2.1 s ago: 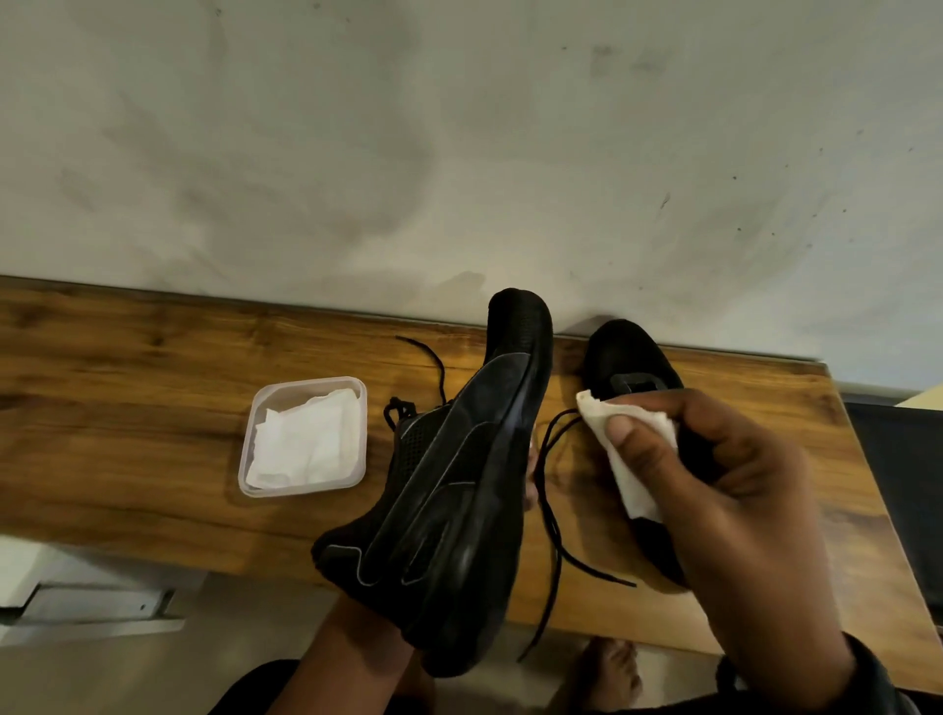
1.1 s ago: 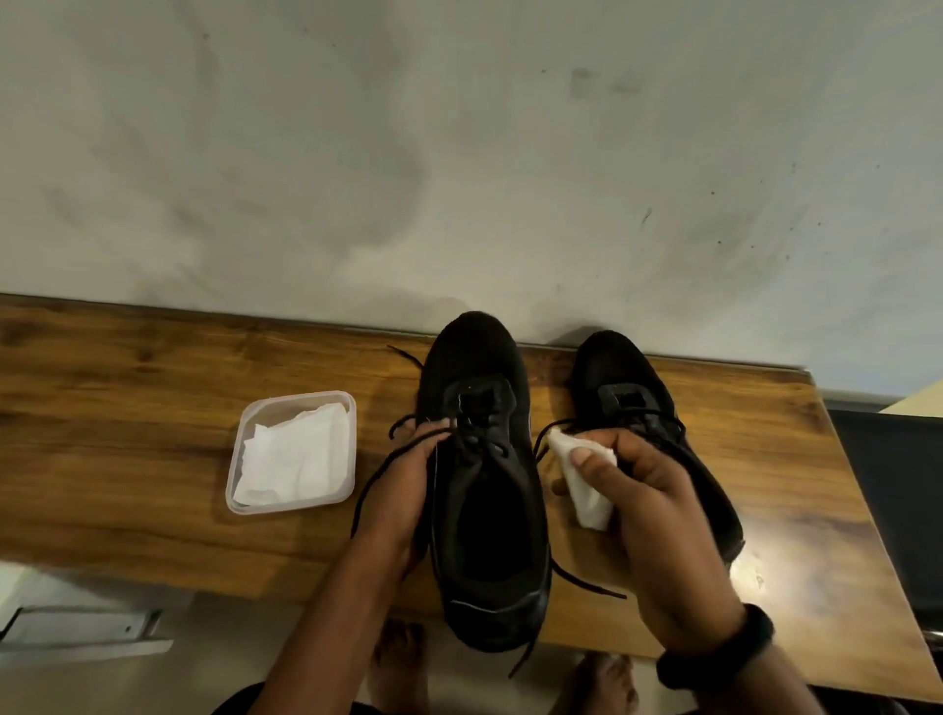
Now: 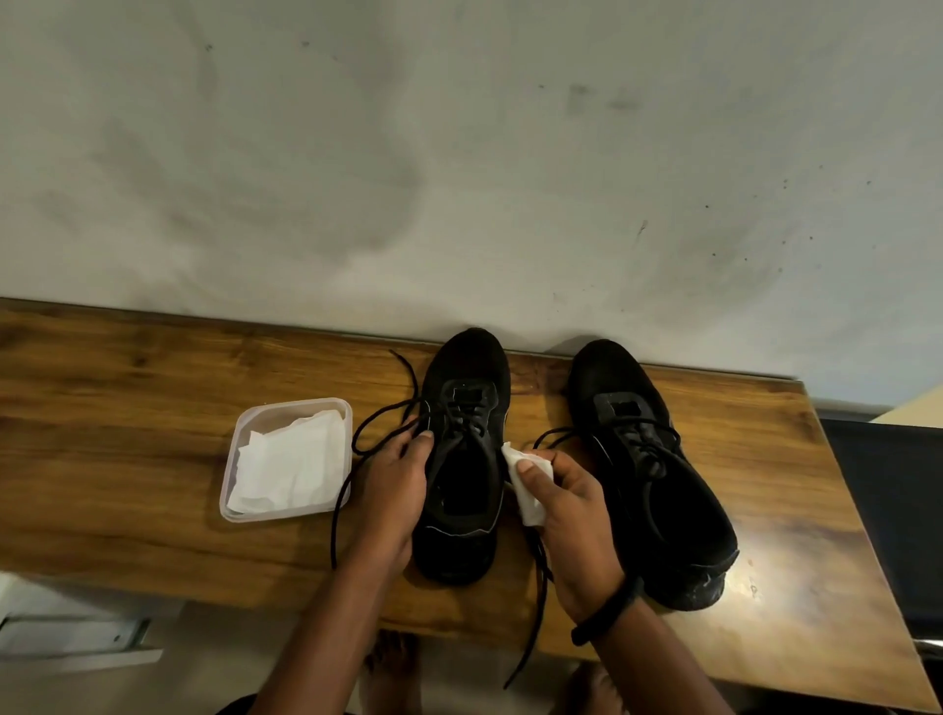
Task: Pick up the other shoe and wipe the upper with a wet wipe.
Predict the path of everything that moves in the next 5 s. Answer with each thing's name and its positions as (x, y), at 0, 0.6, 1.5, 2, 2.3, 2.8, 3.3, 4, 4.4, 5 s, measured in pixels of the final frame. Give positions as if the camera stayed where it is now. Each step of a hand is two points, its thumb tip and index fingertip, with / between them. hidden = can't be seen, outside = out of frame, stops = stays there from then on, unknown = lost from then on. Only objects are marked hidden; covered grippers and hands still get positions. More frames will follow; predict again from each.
black lace-up sneaker: (463, 451) (477, 536) stops
black lace-up sneaker: (651, 472) (651, 472) (705, 474) (635, 438) (505, 382) (470, 381) (459, 370) (495, 387) (489, 394) (484, 393)
white wet wipe: (528, 481) (598, 449) (722, 468) (722, 432) (688, 421) (618, 437) (588, 439) (582, 463) (566, 466) (556, 479)
left hand: (428, 429)/(434, 412) (517, 448)/(490, 394) (703, 459)/(649, 441) (522, 430)/(556, 407) (453, 384)/(488, 374) (431, 385)/(474, 364) (430, 382)/(471, 354) (456, 380)/(497, 379) (450, 383)/(484, 390) (450, 384)/(485, 385)
right hand: (522, 464)/(511, 460) (596, 435)/(583, 425) (718, 459)/(702, 460) (739, 404)/(694, 380) (696, 400)/(664, 383) (585, 425)/(590, 416) (562, 435)/(569, 412) (558, 460)/(543, 449) (540, 470)/(541, 435) (528, 471)/(528, 461)

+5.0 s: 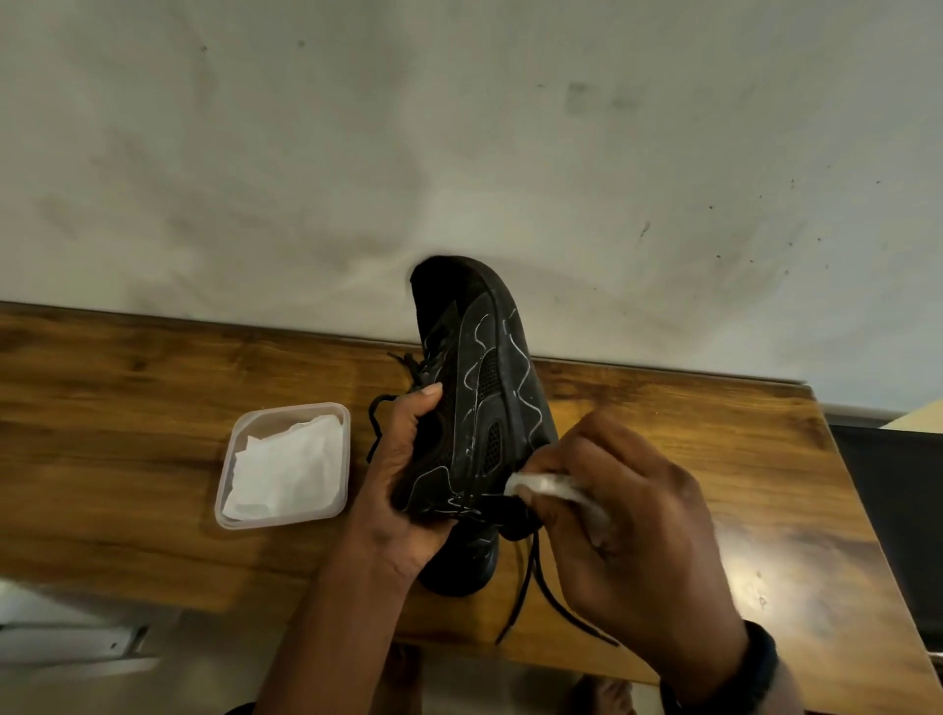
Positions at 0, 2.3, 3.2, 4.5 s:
black lace-up sneaker: (477, 401) (531, 430) (540, 457) (555, 469)
white wet wipe: (554, 489) (546, 478) (596, 456) (645, 437)
left hand: (446, 390)/(482, 391) (491, 408)/(513, 416) (491, 438)/(514, 441) (520, 466)/(536, 454)
right hand: (525, 481)/(525, 470) (517, 473)/(519, 466) (563, 447)/(565, 448) (606, 433)/(615, 429)

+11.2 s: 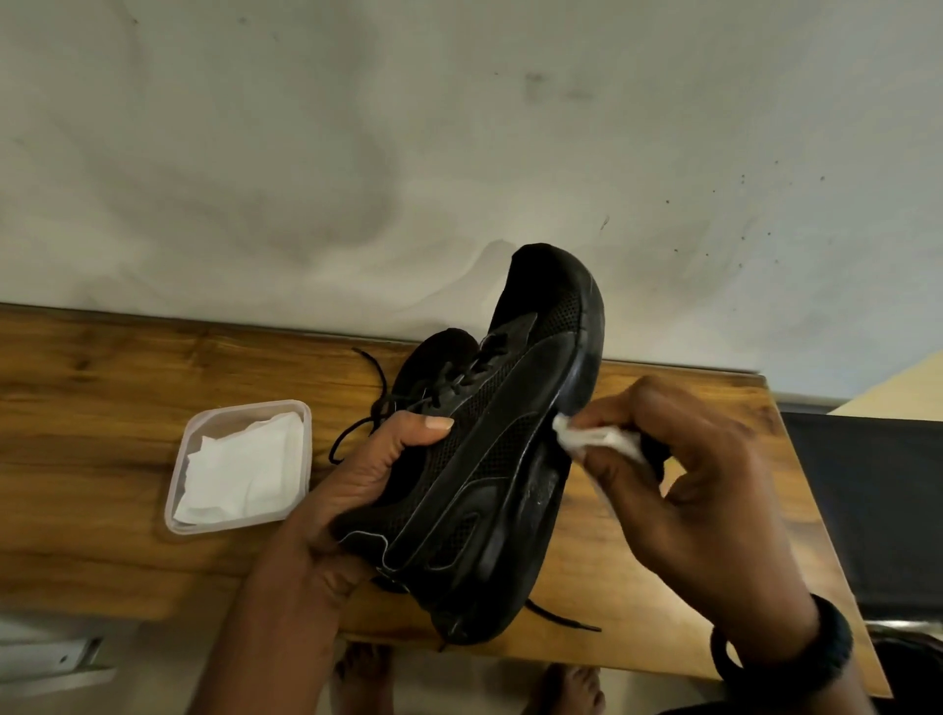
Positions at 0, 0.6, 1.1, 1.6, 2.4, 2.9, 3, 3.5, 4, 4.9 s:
black lace-up sneaker: hidden hidden (473, 434) (492, 440) (518, 481) (488, 495) (485, 498) (484, 496) (492, 506) (519, 511)
white wet wipe: (598, 441) (546, 531) (537, 529) (629, 430) (634, 419) (566, 449) (546, 472) (568, 468) (604, 461) (650, 435)
right hand: (574, 445)/(568, 433) (524, 533)/(511, 534) (514, 535)/(500, 528) (591, 417)/(596, 411) (611, 419)/(612, 403) (541, 448)/(536, 433) (525, 465)/(517, 451) (551, 468)/(539, 465) (578, 455)/(562, 448) (632, 431)/(615, 426)

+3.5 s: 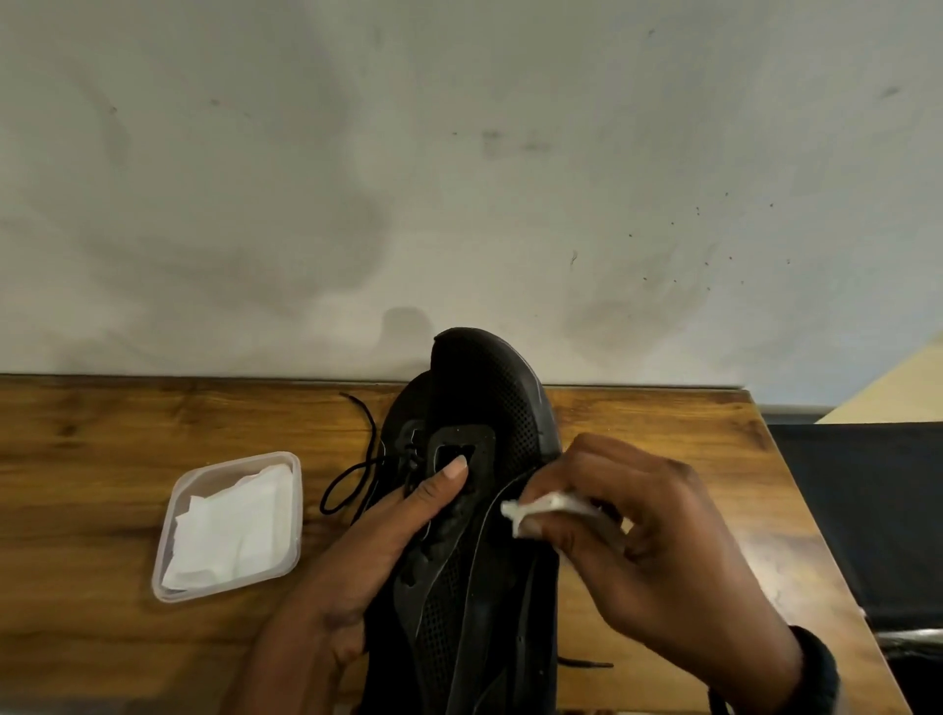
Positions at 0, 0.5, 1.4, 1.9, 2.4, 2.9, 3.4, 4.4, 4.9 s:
black lace-up sneaker: (471, 543) (479, 553) (508, 555) (517, 557) (503, 555) (515, 574) (515, 577) (523, 554) (556, 480)
white wet wipe: (548, 510) (580, 502) (623, 473) (641, 467) (620, 487) (653, 490) (655, 485) (666, 458) (757, 417)
left hand: (466, 477)/(497, 489) (470, 495)/(507, 511) (507, 502)/(518, 500) (509, 501)/(517, 493) (509, 493)/(523, 491) (513, 516)/(539, 509) (518, 524)/(538, 513) (515, 502)/(529, 482) (536, 464)/(476, 436)
right hand: (531, 512)/(520, 509) (554, 499)/(540, 491) (605, 471)/(589, 466) (622, 462)/(612, 455) (599, 488)/(597, 478) (624, 490)/(620, 480) (623, 474)/(618, 459) (640, 449)/(638, 434) (725, 389)/(743, 383)

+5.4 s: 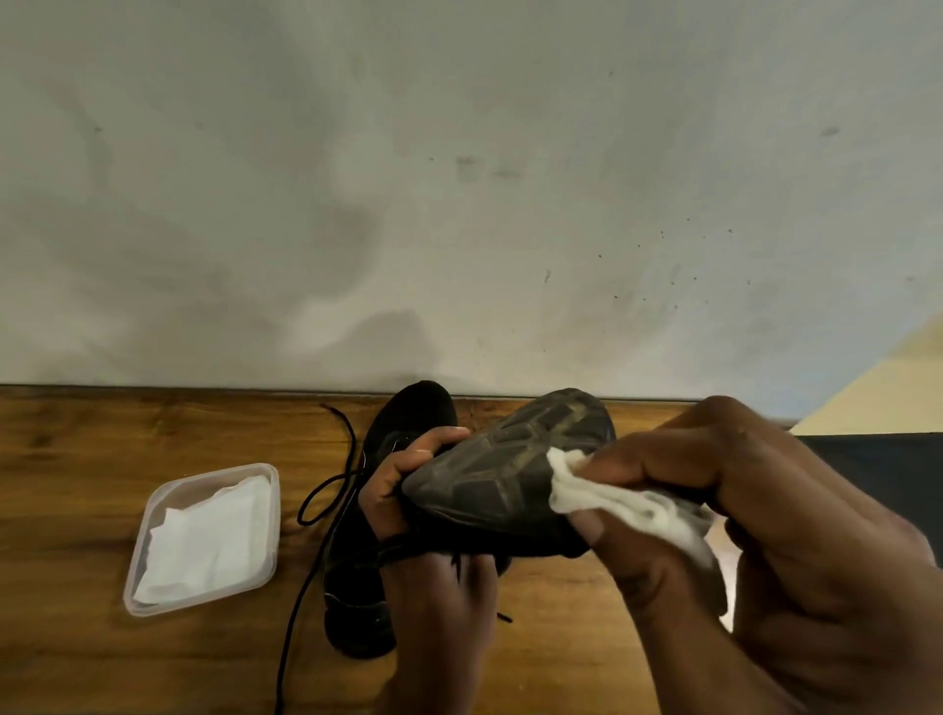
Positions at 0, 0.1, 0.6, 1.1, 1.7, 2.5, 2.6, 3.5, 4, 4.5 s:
black lace-up sneaker: (504, 489) (507, 489) (516, 480) (515, 476) (508, 513) (508, 551) (508, 551) (523, 530) (487, 562) (486, 561)
white wet wipe: (626, 504) (625, 510) (629, 533) (644, 487) (583, 469) (592, 467) (588, 468) (553, 510) (835, 488) hidden
left hand: (463, 514)/(446, 494) (469, 514)/(463, 492) (497, 531)/(500, 535) (499, 496)/(468, 462) (521, 468)/(490, 419) (531, 519)/(515, 481) (534, 518)/(520, 486) (569, 536)/(466, 404) (496, 541)/(457, 449) (490, 547)/(456, 443)
right hand: (602, 492)/(579, 452) (609, 497)/(593, 467) (592, 503)/(579, 508) (597, 476)/(598, 472) (583, 443)/(545, 434) (586, 429)/(566, 424) (586, 432)/(557, 428) (492, 485)/(498, 405) (824, 416)/(813, 419) (611, 460)/(598, 474)

